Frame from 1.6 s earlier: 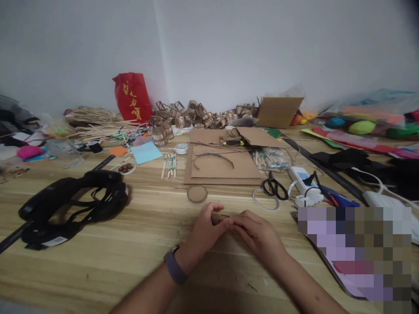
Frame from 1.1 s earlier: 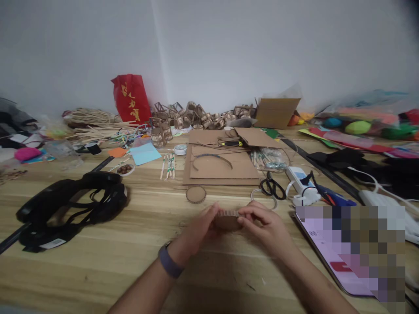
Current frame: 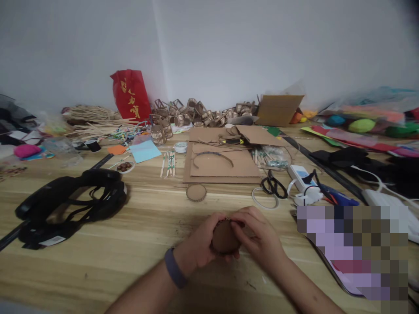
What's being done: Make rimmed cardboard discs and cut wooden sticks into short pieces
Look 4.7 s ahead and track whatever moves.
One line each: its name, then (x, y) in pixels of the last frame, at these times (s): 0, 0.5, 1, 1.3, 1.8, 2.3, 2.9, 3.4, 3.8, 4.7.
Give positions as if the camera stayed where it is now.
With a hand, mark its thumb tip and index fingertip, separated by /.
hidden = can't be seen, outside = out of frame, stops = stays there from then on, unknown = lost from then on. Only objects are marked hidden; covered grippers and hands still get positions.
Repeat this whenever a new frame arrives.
rimmed cardboard disc: (225, 237) (224, 232) (224, 222) (224, 226) (226, 228) (225, 231) (223, 230) (222, 232) (224, 231) (223, 226)
left hand: (230, 215)/(240, 233) (223, 209)/(237, 229) (217, 200)/(228, 201) (215, 206)/(223, 208) (218, 204)/(232, 212) (220, 208)/(229, 212) (221, 208)/(231, 213) (222, 207)/(230, 213) (222, 207)/(230, 212) (217, 205)/(223, 207)
right hand: (236, 222)/(229, 222) (230, 226)/(224, 215) (218, 244)/(236, 195) (217, 248)/(232, 199) (227, 249)/(227, 203) (224, 252)/(225, 204) (224, 249)/(225, 205) (227, 252)/(222, 207) (224, 254)/(221, 208) (225, 246)/(216, 207)

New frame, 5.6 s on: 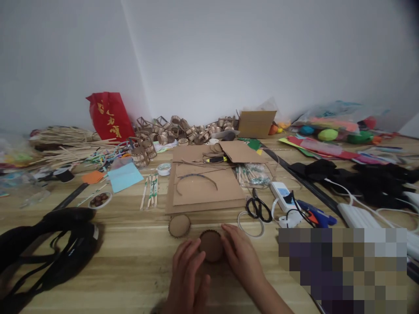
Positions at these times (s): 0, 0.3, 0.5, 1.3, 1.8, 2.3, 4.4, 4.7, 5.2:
bundle of wrapped chopsticks: (243, 175) (243, 175) (243, 175) (243, 175) (242, 175) (244, 177) hidden (256, 173) (218, 179)
stack of cardboard sheets: (206, 187) (206, 187) (206, 187) (206, 187) (206, 187) (206, 187) (206, 187) (206, 184) (203, 172)
curved cardboard strip: (197, 175) (197, 175) (197, 175) (197, 175) (197, 175) (197, 175) (197, 175) (197, 175) (194, 163)
left hand: (201, 273)/(204, 254) (218, 300)/(220, 277) unknown
right hand: (224, 238)/(219, 228) (229, 232)/(222, 227) (225, 230)/(219, 226) (239, 178)/(242, 175) (240, 177)/(242, 174) (245, 170)/(248, 166) unknown

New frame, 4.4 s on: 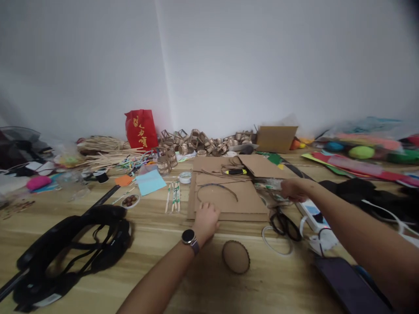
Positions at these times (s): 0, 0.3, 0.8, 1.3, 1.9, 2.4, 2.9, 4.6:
bundle of wrapped chopsticks: hidden (282, 188) (243, 191) (227, 187) (208, 205) (192, 201) (181, 214) hidden
stack of cardboard sheets: (227, 196) (229, 195) (226, 183) stops
curved cardboard strip: (218, 186) (218, 186) (217, 174) stops
small brown coil: hidden hidden hidden (199, 207) (172, 202) (148, 214) stops
left hand: (219, 222)/(216, 215) (221, 212)/(221, 213) (217, 194)/(217, 192) (198, 214)/(199, 211) (174, 209)/(174, 206) (180, 203)/(174, 200) (177, 207)/(169, 206) unknown

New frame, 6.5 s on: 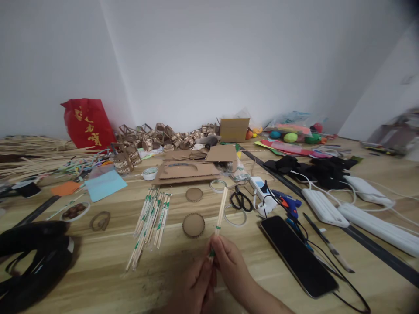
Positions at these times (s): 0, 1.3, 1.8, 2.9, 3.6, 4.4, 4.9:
wooden chopstick: (220, 218) (184, 264) (204, 236) (191, 221) stops
wooden chopstick: (218, 218) (182, 265) (173, 259) (165, 244) stops
blue-handled pliers: hidden hidden hidden hidden hidden (318, 245) (284, 268)
left hand: (210, 257)/(216, 281) (182, 231)/(185, 247) (186, 239)/(187, 239) (185, 245)/(186, 262) (186, 246)/(186, 262) (185, 247)/(186, 263) (187, 245)/(188, 265)
right hand: (214, 234)/(210, 255) (187, 283)/(196, 294) (194, 246)/(199, 248) (312, 221)/(314, 232) (313, 252)/(321, 256) (339, 259)/(343, 264) unknown

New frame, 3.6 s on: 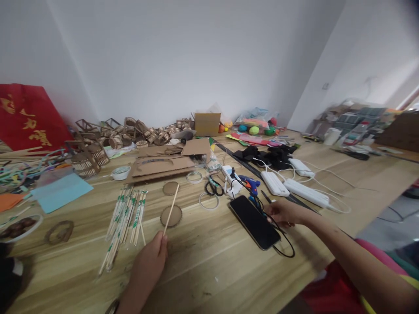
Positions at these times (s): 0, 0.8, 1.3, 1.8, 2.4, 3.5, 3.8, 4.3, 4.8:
wooden chopstick: (170, 215) (171, 216) (168, 216) (175, 244) (176, 232) (159, 220) (136, 220) (145, 214) (157, 219)
blue-handled pliers: hidden (269, 212) (245, 234) (197, 275) (191, 260) (178, 245) (161, 241) (187, 221) (189, 232)
black smartphone: (254, 222) (254, 222) (254, 222) (254, 222) (254, 229) (242, 229) stops
left hand: (164, 237)/(165, 251) (164, 238)/(166, 251) (165, 235)/(167, 253) (176, 271)/(186, 295) (182, 258)/(188, 274) (172, 235)/(177, 244) (153, 230)/(164, 232) (156, 228)/(168, 239) (156, 223)/(166, 226)
right hand: (266, 218)/(272, 220) (282, 219)/(284, 222) unknown

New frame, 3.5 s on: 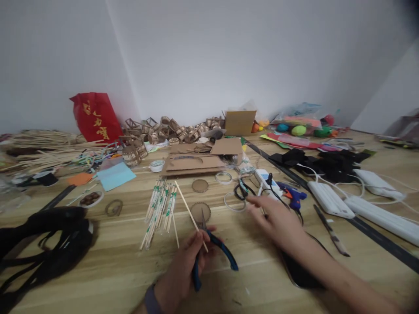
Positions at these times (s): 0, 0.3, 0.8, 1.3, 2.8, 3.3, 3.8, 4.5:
wooden chopstick: (191, 215) (172, 211) (180, 207) (189, 214) hidden hidden (214, 202) (204, 210)
short wooden stick: (81, 196) (81, 196) (81, 196) (81, 196) hidden hidden (176, 212) (202, 232)
blue-handled pliers: (209, 244) (192, 236) (218, 223) (221, 234) hidden hidden (222, 228) (220, 236)
left hand: (204, 233)/(208, 243) (187, 224)/(196, 228) (190, 222)/(200, 236) (190, 217)/(197, 223) (102, 177)/(98, 176) (93, 170)/(90, 170) (181, 216)/(183, 213) (208, 233)/(207, 240)
right hand: (250, 209)/(245, 200) (189, 283)/(192, 224) (218, 240)/(209, 218) (226, 253)/(214, 242) unknown

